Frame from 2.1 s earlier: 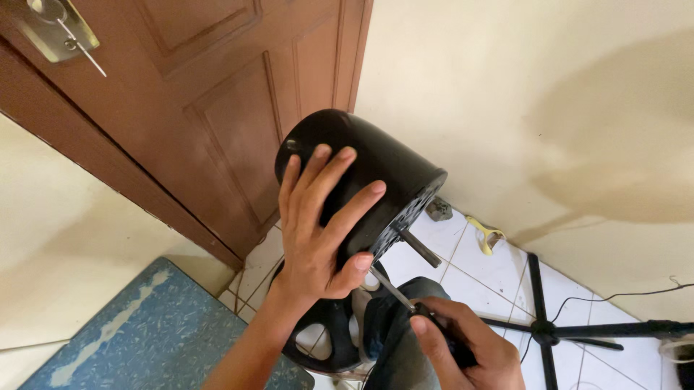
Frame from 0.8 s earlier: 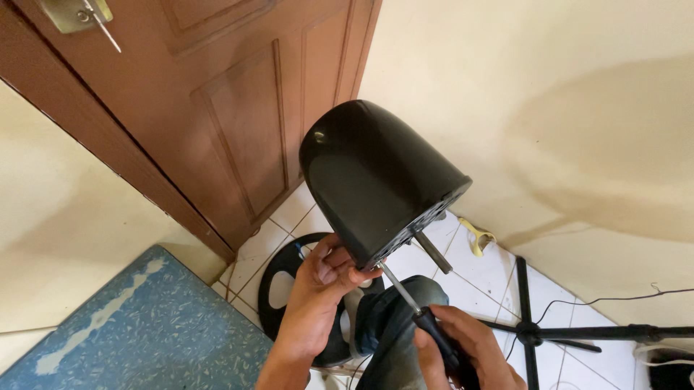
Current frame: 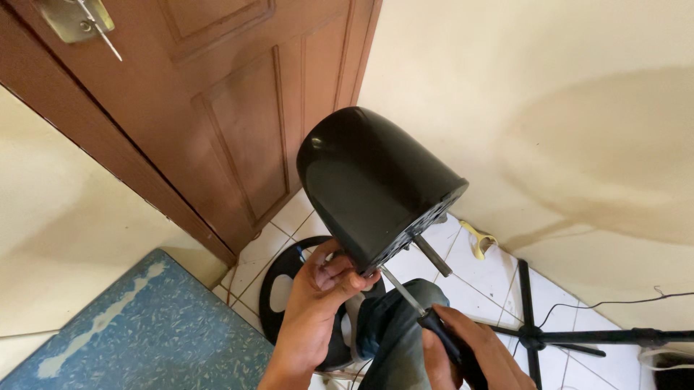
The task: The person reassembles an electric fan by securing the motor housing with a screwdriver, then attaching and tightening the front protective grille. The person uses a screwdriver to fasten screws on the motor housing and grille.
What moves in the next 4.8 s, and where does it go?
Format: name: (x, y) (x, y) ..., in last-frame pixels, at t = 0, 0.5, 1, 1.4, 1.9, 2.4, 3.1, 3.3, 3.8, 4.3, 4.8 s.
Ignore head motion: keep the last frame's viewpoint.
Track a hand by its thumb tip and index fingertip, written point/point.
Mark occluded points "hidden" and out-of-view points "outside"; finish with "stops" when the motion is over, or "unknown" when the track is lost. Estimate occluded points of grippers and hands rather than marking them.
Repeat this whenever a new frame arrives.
left hand: (363, 273)/(358, 243) (363, 273)/(354, 243) (361, 271)/(357, 240) (365, 275)/(338, 238) (372, 277)/(353, 237) (374, 275)/(360, 239) stops
right hand: (428, 328)/(445, 306) (418, 330)/(450, 299) (425, 330)/(444, 314) (425, 326)/(443, 306) (425, 327)/(450, 311) (431, 333)/(457, 313) (431, 330)/(445, 314) (431, 328)/(449, 317) (422, 333)/(453, 309) (434, 328)/(451, 322) (436, 325)/(449, 319)

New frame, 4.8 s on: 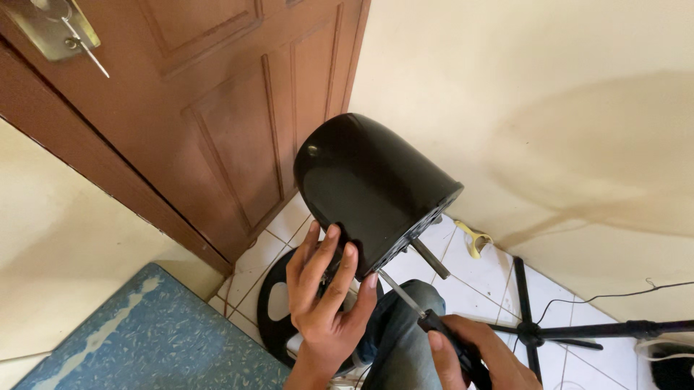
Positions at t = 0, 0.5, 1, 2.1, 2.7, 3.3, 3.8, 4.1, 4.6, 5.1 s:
black-handled screwdriver: (428, 320) (423, 318) (423, 319) (421, 323) (423, 325) (425, 332) (425, 349) (419, 339) (414, 334) (420, 324)
right hand: (433, 328)/(447, 321) (428, 333)/(452, 314) (425, 328)/(445, 309) (429, 329)/(437, 318) (421, 335)/(438, 324) (438, 352)/(453, 328) (433, 360)/(424, 340) (419, 355)/(427, 334) (429, 342)/(433, 339) (417, 326)/(439, 312)

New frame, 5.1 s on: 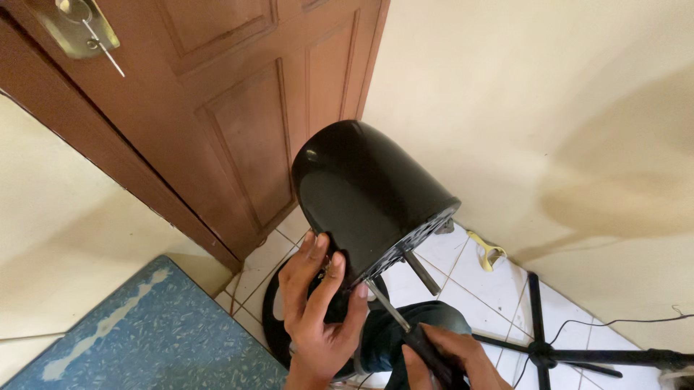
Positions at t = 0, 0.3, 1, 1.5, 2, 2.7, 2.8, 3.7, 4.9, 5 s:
left hand: (359, 284)/(339, 252) (359, 287)/(338, 256) (339, 290)/(351, 249) (339, 289)/(353, 246) (343, 285)/(357, 245) (347, 288)/(358, 246) (348, 288)/(360, 246) (374, 282)/(369, 242) stops
right hand: (410, 336)/(433, 324) (412, 341)/(435, 322) (413, 342)/(433, 328) (413, 342)/(431, 332) (421, 338)/(419, 344) (415, 342)/(432, 333) (412, 342)/(428, 332) (435, 323)/(413, 344) (425, 348)/(439, 339) (427, 346)/(439, 336)

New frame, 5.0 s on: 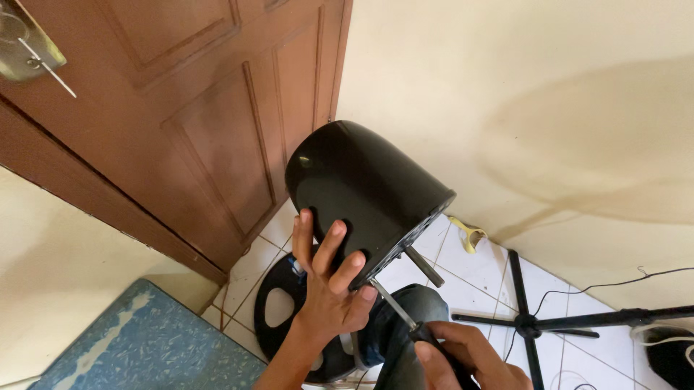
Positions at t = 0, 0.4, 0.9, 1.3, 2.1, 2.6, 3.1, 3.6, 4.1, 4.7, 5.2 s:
black-handled screwdriver: (420, 331) (420, 332) (411, 328) (424, 326) (437, 328) (436, 322) (434, 323) (435, 324) (434, 335) (379, 338) (356, 346)
black fan motor housing: (368, 198) (367, 199) (363, 198) (369, 197) (368, 195) (367, 195) (367, 197) (368, 197) (366, 201) (354, 204) (354, 204)
left hand: (369, 285)/(361, 251) (368, 290)/(361, 251) (346, 271)/(386, 216) (377, 251)/(420, 201) (386, 254)/(421, 204) (384, 252)/(420, 202) (386, 256)/(422, 205) (392, 259)/(425, 207) (384, 274)/(411, 215) (378, 350)/(381, 331) (348, 330)/(367, 325)
right hand: (426, 342)/(437, 330) (423, 338)/(434, 325) (414, 341)/(423, 321) (420, 344)/(432, 322) (429, 334)/(444, 313) (428, 327)/(427, 311) (424, 330)/(433, 301) (429, 331)/(432, 319) (429, 339)/(425, 325) (392, 376)/(398, 319) (431, 328)/(436, 300)

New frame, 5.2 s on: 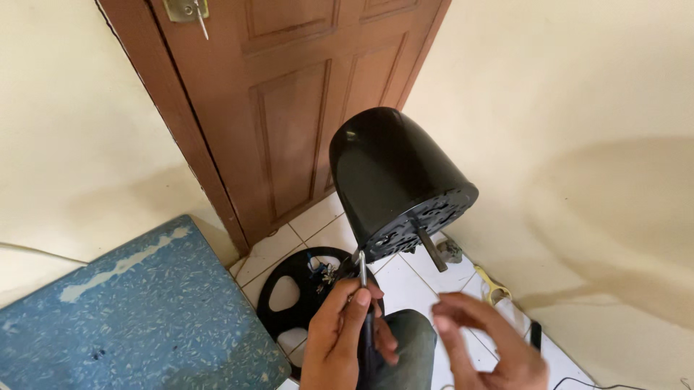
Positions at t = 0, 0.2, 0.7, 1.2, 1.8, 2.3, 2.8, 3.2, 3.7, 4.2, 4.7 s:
black-handled screwdriver: (365, 309) (362, 306) (348, 291) (345, 278) (342, 282) (335, 260) (338, 256) (333, 251) (332, 242) (330, 254) (331, 251)
black fan motor housing: (399, 182) (399, 182) (412, 186) (416, 187) (415, 190) (413, 189) stops
left hand: (363, 292)/(380, 296) (364, 295)/(381, 305) (352, 287)/(360, 270) (345, 277)/(351, 263) (337, 260)/(364, 282) (331, 240)/(350, 255) (340, 244)/(357, 262) (337, 248)/(339, 258) (342, 236)/(341, 240) (332, 245)/(359, 245) (339, 244)/(342, 263)
right hand: (438, 317)/(449, 293) (453, 231)/(487, 183) (447, 231)/(473, 192) (441, 236)/(475, 195) (437, 241)/(471, 197) (431, 201)/(435, 173) (440, 198)/(438, 177) (432, 200)/(431, 176) (430, 203)/(430, 181) (435, 205)/(434, 185) (436, 208)/(433, 186)

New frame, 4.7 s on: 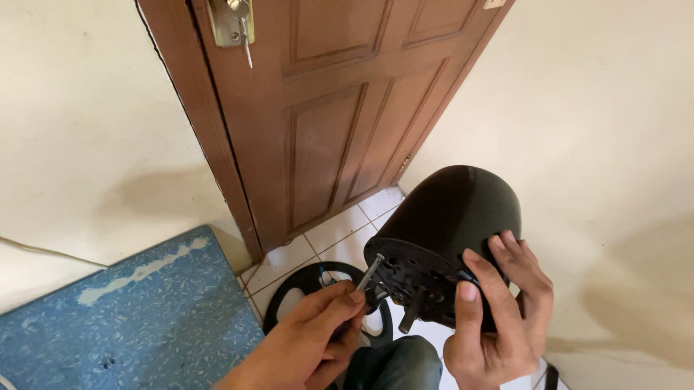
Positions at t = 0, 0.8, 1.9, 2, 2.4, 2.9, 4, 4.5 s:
black-handled screwdriver: (349, 301) (348, 296) (359, 293) (360, 292) (355, 294) (359, 299) (355, 270) (352, 276)
left hand: (358, 295)/(360, 316) (354, 307)/(347, 307) (370, 288)/(370, 313) (372, 284)/(371, 293) (368, 288)/(368, 285) (367, 294)/(362, 325) (390, 265)/(387, 225) (390, 265)/(383, 232)
right hand: (472, 279)/(471, 255) (469, 284)/(470, 260) (478, 284)/(476, 266) (476, 284)/(474, 266) (472, 284)/(473, 262) (472, 284)/(474, 259) (479, 309)/(523, 276) (484, 304)/(518, 273)

